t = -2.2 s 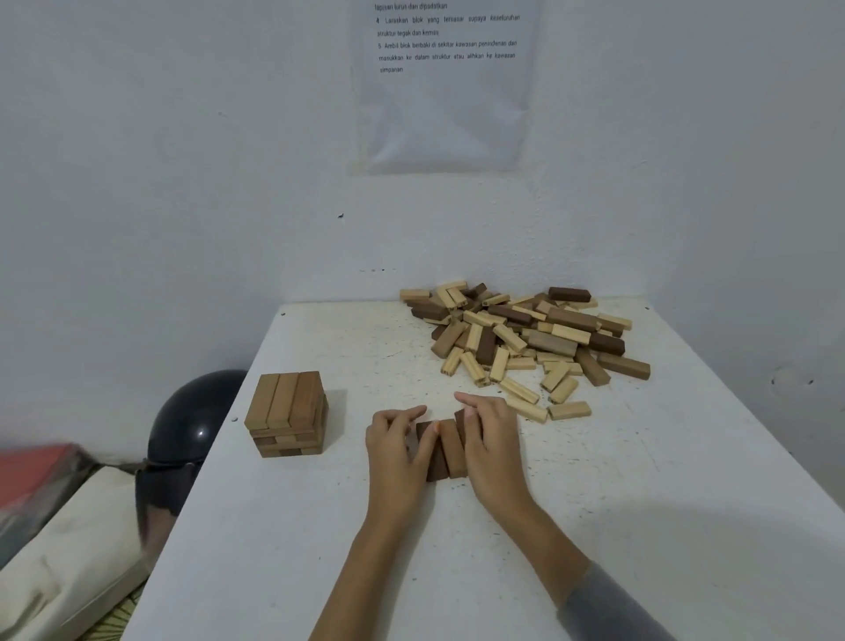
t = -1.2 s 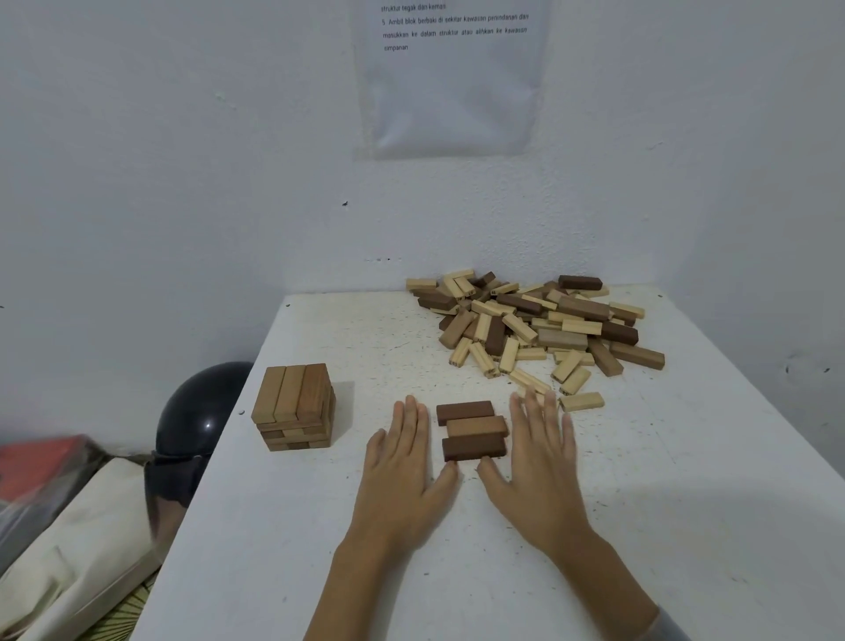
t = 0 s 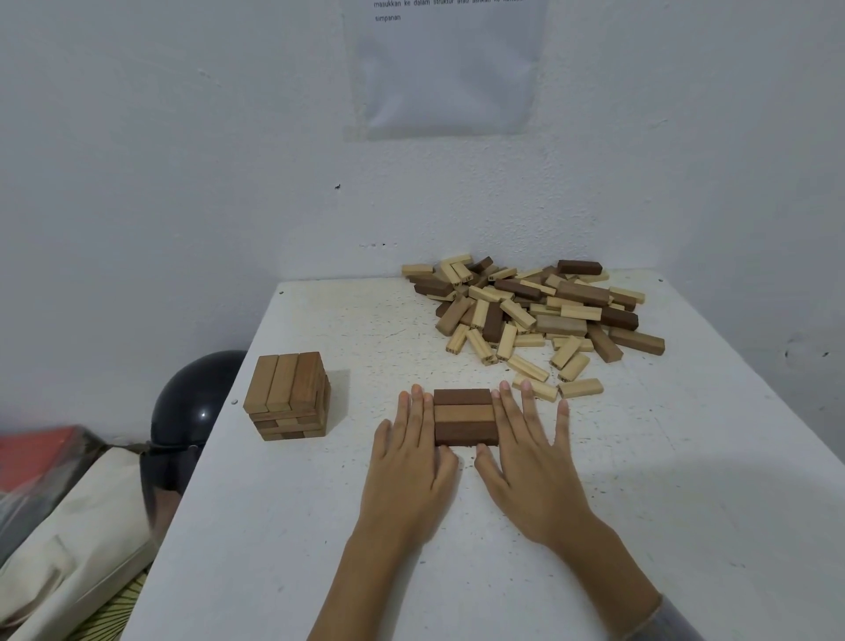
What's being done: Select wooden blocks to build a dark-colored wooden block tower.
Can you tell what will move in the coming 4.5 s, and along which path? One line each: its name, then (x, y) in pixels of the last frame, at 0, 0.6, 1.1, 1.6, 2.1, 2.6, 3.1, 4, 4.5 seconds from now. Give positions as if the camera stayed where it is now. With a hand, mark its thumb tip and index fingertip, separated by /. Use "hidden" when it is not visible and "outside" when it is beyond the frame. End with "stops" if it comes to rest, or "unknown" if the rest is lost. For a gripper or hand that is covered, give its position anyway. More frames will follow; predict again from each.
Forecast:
dark brown wooden block: (466, 432) (467, 433) (465, 434) (395, 394) (286, 378) (273, 386) stops
tan wooden block: (465, 412) (464, 412) (464, 414) (390, 373) (286, 357) (275, 366) stops
dark brown wooden block: (463, 397) (461, 395) (460, 398) (385, 353) (286, 339) (278, 350) (283, 352) stops
left hand: (440, 445)/(423, 381) (448, 447)/(446, 401) (459, 445)/(449, 417) (391, 414)/(366, 367) (273, 398)/(242, 333) (261, 401)/(244, 342) (265, 402)/(254, 344) (224, 358)/(268, 340) (225, 364)/(265, 342)
right hand: (482, 436)/(502, 401) (477, 441)/(471, 405) (478, 446)/(473, 415) (414, 411)/(405, 362) (305, 393)/(303, 329) (286, 399)/(289, 339) (291, 401)/(298, 342) (316, 350)/(292, 345) (293, 346)/(306, 337)

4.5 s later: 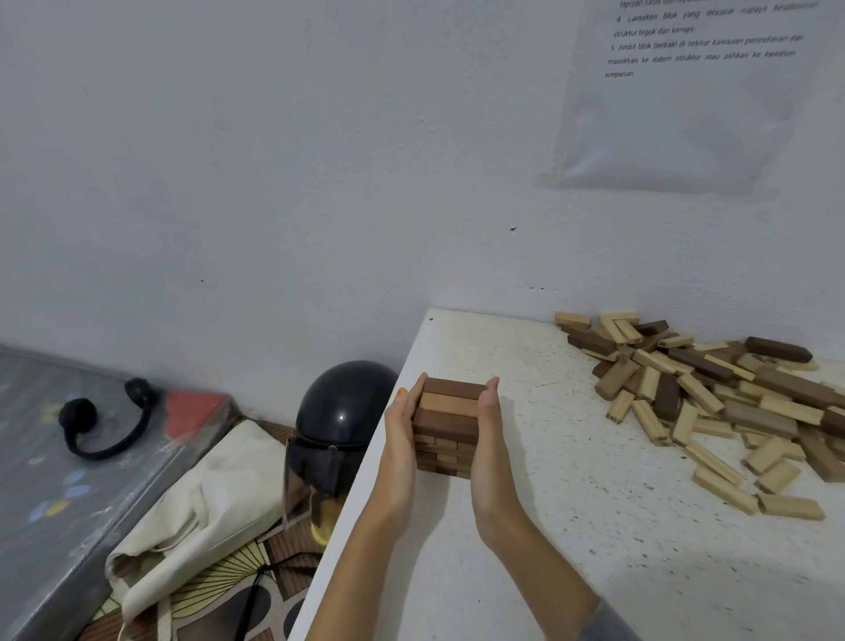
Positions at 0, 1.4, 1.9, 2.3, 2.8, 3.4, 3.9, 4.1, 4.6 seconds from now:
dark brown wooden block: (667, 398) (667, 398) (667, 398) (667, 398) (666, 391) (657, 388) (627, 346) (614, 350) (612, 343)
reddish brown wooden block: (701, 365) (701, 365) (701, 365) (701, 365) (701, 365) (701, 365) (688, 354) (667, 334) (654, 328)
left hand: (404, 390)/(436, 374) (398, 385)/(400, 354) (563, 366)/(591, 339) (675, 401)/(698, 390) (685, 390)/(686, 374) (672, 395)/(663, 349) (635, 343)/(637, 318) (634, 345)/(627, 322) (621, 338)/(618, 317)
right hand: (480, 390)/(467, 374) (519, 380)/(520, 358) (618, 402)/(602, 377) (741, 413)/(726, 397) (747, 425)/(732, 400) (753, 405)/(744, 383) (686, 352)/(677, 323) (665, 336)/(665, 310) (659, 332)/(655, 319)

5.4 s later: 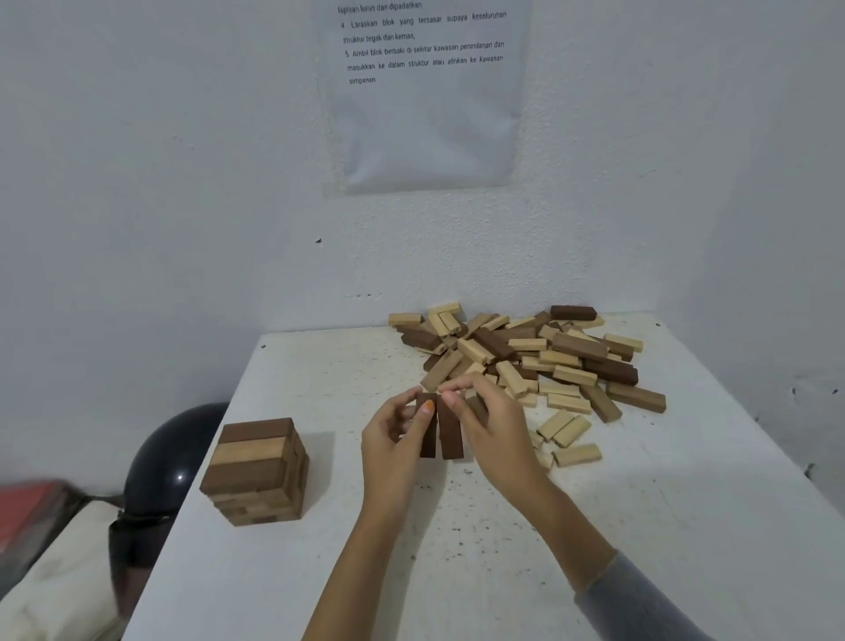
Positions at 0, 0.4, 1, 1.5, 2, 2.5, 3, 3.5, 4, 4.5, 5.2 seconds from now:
dark brown wooden block: (426, 427) (421, 486) (412, 505) (411, 506) (423, 498) (420, 502) (420, 503) (421, 506) (425, 507) (390, 445) (242, 443)
reddish brown wooden block: (449, 428) (444, 487) (444, 501) (444, 501) (444, 500) (443, 503) (443, 504) (442, 506) (447, 507) (416, 445) (267, 440)
grey-beige wooden block: (477, 410) (469, 465) (475, 492) (468, 493) (467, 498) (466, 501) (465, 502) (465, 504) (472, 505) (443, 443) (293, 437)
left hand: (426, 405)/(425, 385) (421, 456)/(423, 438) (413, 473)/(413, 457) (434, 551)/(417, 459) (444, 543)/(435, 456) (441, 546)/(433, 458) (442, 550)/(433, 458) (440, 552)/(434, 463) (447, 553)/(437, 458) (408, 497)/(405, 389) (251, 482)/(252, 383)
right hand: (447, 392)/(441, 394) (437, 445)/(433, 454) (474, 458)/(455, 440) (464, 511)/(455, 451) (449, 539)/(441, 461) (448, 542)/(439, 461) (447, 545)/(440, 457) (446, 549)/(438, 459) (454, 555)/(444, 458) (420, 501)/(413, 395) (260, 490)/(266, 387)

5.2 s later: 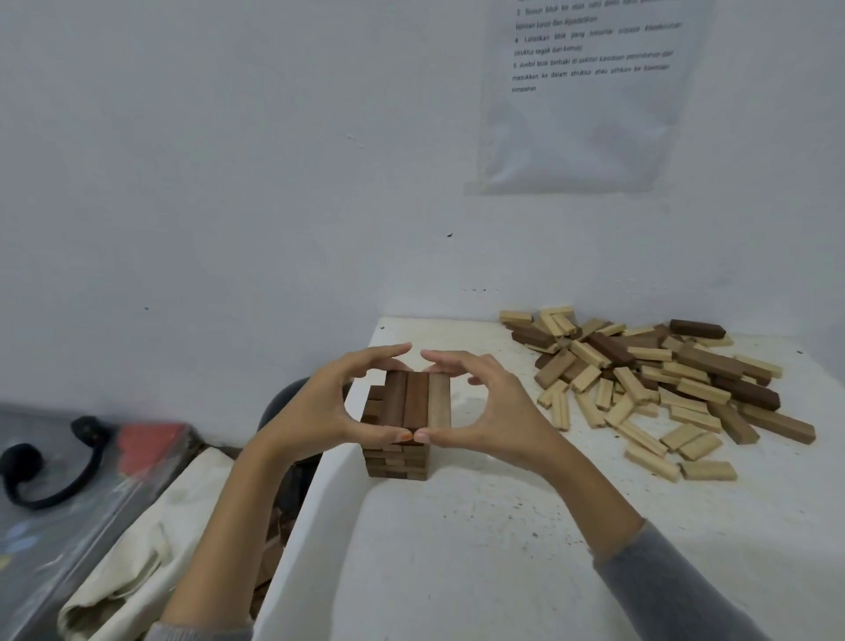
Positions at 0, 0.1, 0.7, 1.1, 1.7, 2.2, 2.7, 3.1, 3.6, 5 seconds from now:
dark brown wooden block: (393, 399) (382, 400) (370, 405) stops
reddish brown wooden block: (416, 399) (405, 401) (390, 406) stops
grey-beige wooden block: (438, 400) (427, 401) (412, 406) stops
left hand: (404, 432)/(408, 348) (393, 433)/(398, 351) (378, 436)/(384, 357) (378, 436)/(386, 356) (382, 433)/(390, 353) (321, 362)/(349, 358) (351, 374)/(378, 367) (353, 375)/(387, 371) (344, 375)/(372, 366) (576, 370)/(594, 356)
right hand: (415, 439)/(421, 352) (403, 440)/(410, 355) (386, 439)/(397, 363) (388, 438)/(394, 365) (387, 438)/(395, 361) (454, 384)/(449, 362) (413, 372)/(412, 368) (428, 376)/(400, 378) (430, 375)/(402, 377) (626, 370)/(610, 358)

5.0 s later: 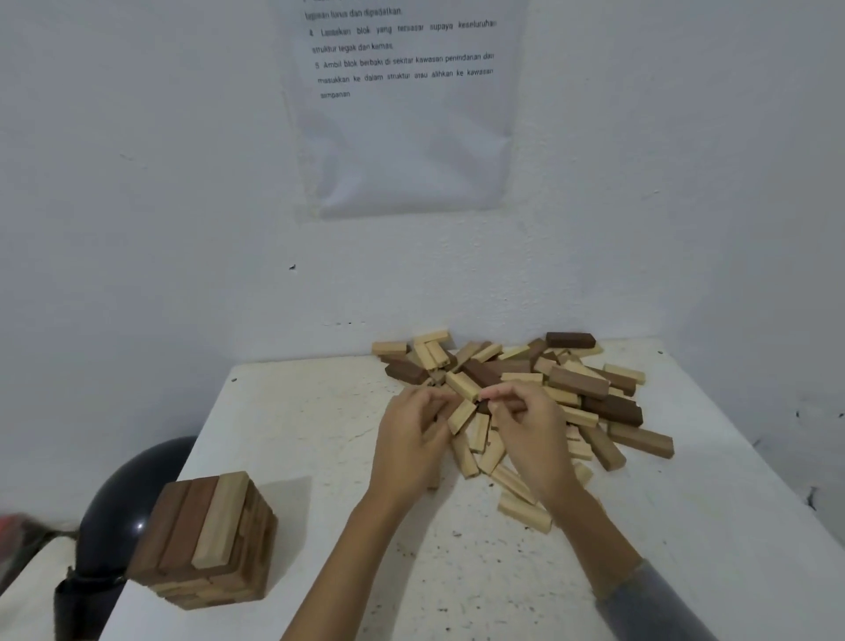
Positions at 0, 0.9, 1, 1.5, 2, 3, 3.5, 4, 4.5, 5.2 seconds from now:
light brown wooden block: hidden hidden hidden (428, 410) (462, 370) (509, 357) (472, 382) (433, 509) (413, 583) (403, 598)
dark reddish brown wooden block: (570, 340) (570, 340) (570, 340) (570, 340) (570, 340) (583, 337) (512, 369) (475, 495) (445, 575) (447, 580)
dark brown wooden block: (482, 374) (481, 387) (484, 389) (523, 393) (590, 361) (571, 368) (561, 372) (517, 471) (480, 542) (474, 568)
left hand: (445, 417)/(461, 399) (444, 402)/(442, 373) (441, 404)/(444, 381) (443, 410)/(436, 387) (480, 362)/(486, 348) (518, 358)/(517, 335) (478, 373)/(478, 348) (441, 477)/(439, 451) (415, 550)/(414, 518) (384, 562)/(393, 532)
right hand: (498, 406)/(479, 397) (471, 389)/(465, 360) (470, 391)/(469, 361) (498, 388)/(490, 374) (554, 353)/(554, 351) (572, 340)/(581, 333) (517, 378)/(522, 358) (472, 455)/(471, 452) (444, 520)/(443, 522) (488, 544)/(480, 520)

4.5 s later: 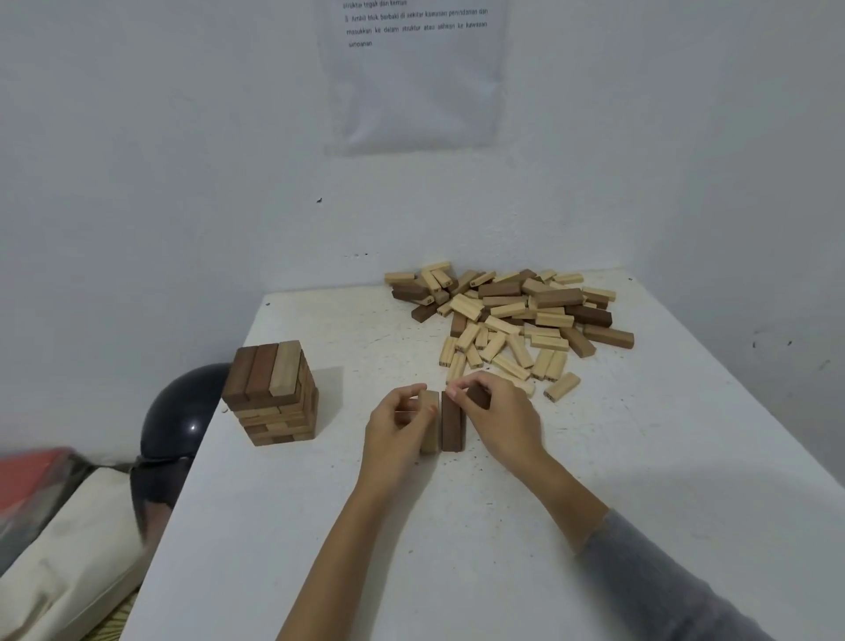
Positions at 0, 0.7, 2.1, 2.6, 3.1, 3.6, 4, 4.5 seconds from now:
light brown wooden block: (428, 422) (420, 434) (456, 432) (455, 432) (454, 431) (454, 430) (456, 431) (447, 398)
dark reddish brown wooden block: (452, 422) (453, 426) (453, 413) (452, 413) (452, 412) (452, 412) (452, 413) (444, 378)
dark brown wooden block: (478, 397) (474, 415) (449, 398) (449, 397) (449, 397) (447, 396) (447, 397) (441, 360)
left hand: (428, 401)/(427, 382) (405, 411)/(411, 395) (440, 446)/(414, 380) (437, 446)/(411, 384) (444, 441)/(409, 377) (445, 446)/(438, 409) (446, 442)/(434, 398) (442, 419)/(422, 359)
right hand: (450, 382)/(449, 387) (484, 399)/(478, 381) (468, 439)/(481, 387) (469, 441)/(486, 390) (471, 440)/(480, 369) (469, 440)/(456, 402) (466, 437)/(456, 403) (462, 411)/(457, 349)

